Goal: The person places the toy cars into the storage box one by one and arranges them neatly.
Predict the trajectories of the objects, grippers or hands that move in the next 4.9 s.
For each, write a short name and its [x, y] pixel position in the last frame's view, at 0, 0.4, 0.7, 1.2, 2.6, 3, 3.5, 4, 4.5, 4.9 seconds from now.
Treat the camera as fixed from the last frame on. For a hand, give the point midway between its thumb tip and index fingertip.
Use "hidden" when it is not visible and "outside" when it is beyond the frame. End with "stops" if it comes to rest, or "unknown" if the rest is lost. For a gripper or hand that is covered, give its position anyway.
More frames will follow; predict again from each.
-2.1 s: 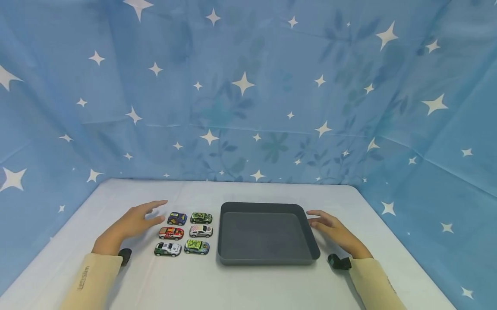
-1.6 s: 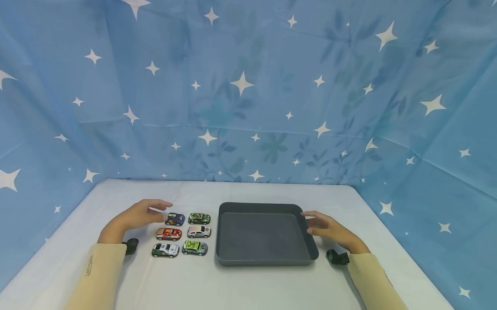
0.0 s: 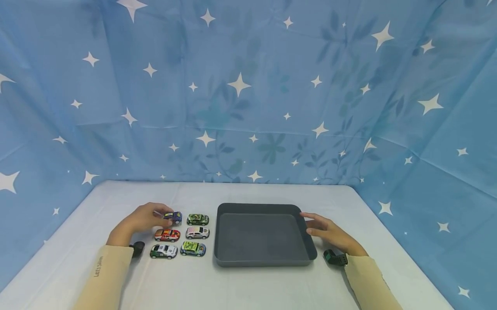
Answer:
dark blue toy car: [173, 217] [177, 211] [183, 210] [195, 208] [227, 203] [238, 200] [252, 200] [263, 204] [270, 209] [273, 215]
left hand: [175, 219] [180, 215] [186, 215] [200, 211] [231, 205] [241, 202] [255, 202] [267, 206] [275, 211] [277, 217]

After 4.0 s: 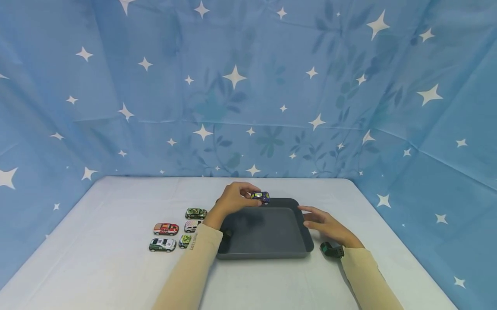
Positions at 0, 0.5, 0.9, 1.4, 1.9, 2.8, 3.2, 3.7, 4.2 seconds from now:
dark blue toy car: [260, 196] [267, 201] [271, 208] [276, 213] stops
left hand: [264, 199] [272, 203] [275, 209] [279, 213] [279, 216] [277, 211] [274, 209] [265, 208] [251, 207]

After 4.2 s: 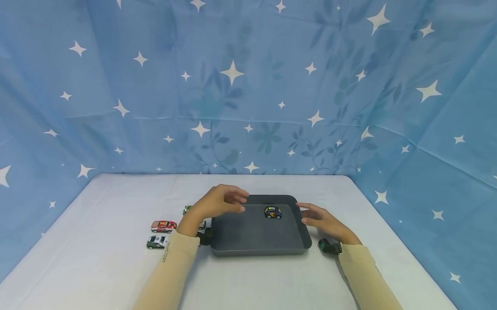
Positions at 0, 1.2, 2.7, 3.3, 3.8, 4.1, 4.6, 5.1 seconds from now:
left hand: [249, 204] [219, 206] [177, 205] [168, 217] [167, 223] stops

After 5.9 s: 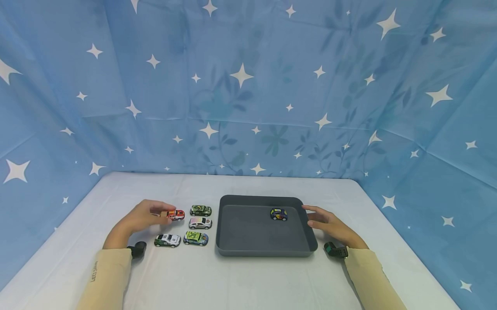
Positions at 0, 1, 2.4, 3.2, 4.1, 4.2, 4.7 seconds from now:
red and orange toy car: [173, 214] [176, 208] [192, 207] [204, 210] [223, 209] [226, 209] [242, 205]
left hand: [175, 217] [179, 209] [196, 209] [208, 212] [228, 211] [231, 211] [246, 207]

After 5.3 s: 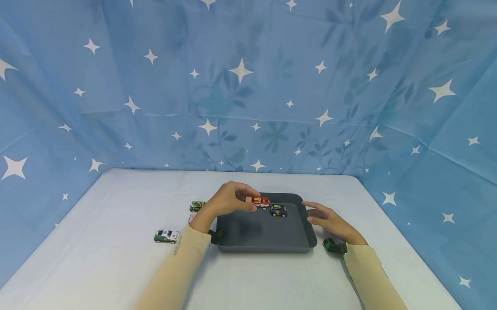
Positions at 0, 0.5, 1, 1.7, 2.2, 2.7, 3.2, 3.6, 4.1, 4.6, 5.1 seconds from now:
red and orange toy car: [258, 202] [269, 205] [275, 208] [280, 212] [282, 218] stops
left hand: [262, 204] [272, 207] [277, 209] [283, 213] [286, 220] [284, 223] [284, 218] [281, 215] [276, 211] [268, 211] [259, 213]

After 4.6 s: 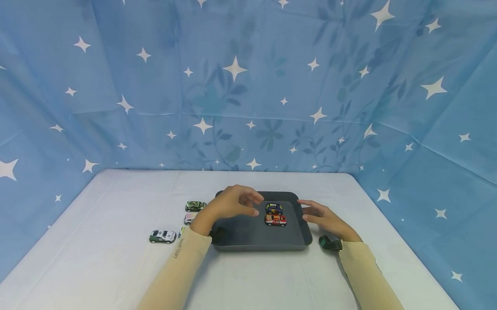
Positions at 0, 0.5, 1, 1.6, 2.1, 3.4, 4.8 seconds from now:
left hand: [264, 209] [254, 211] [236, 211] [217, 214] [197, 208] [167, 232] [164, 232]

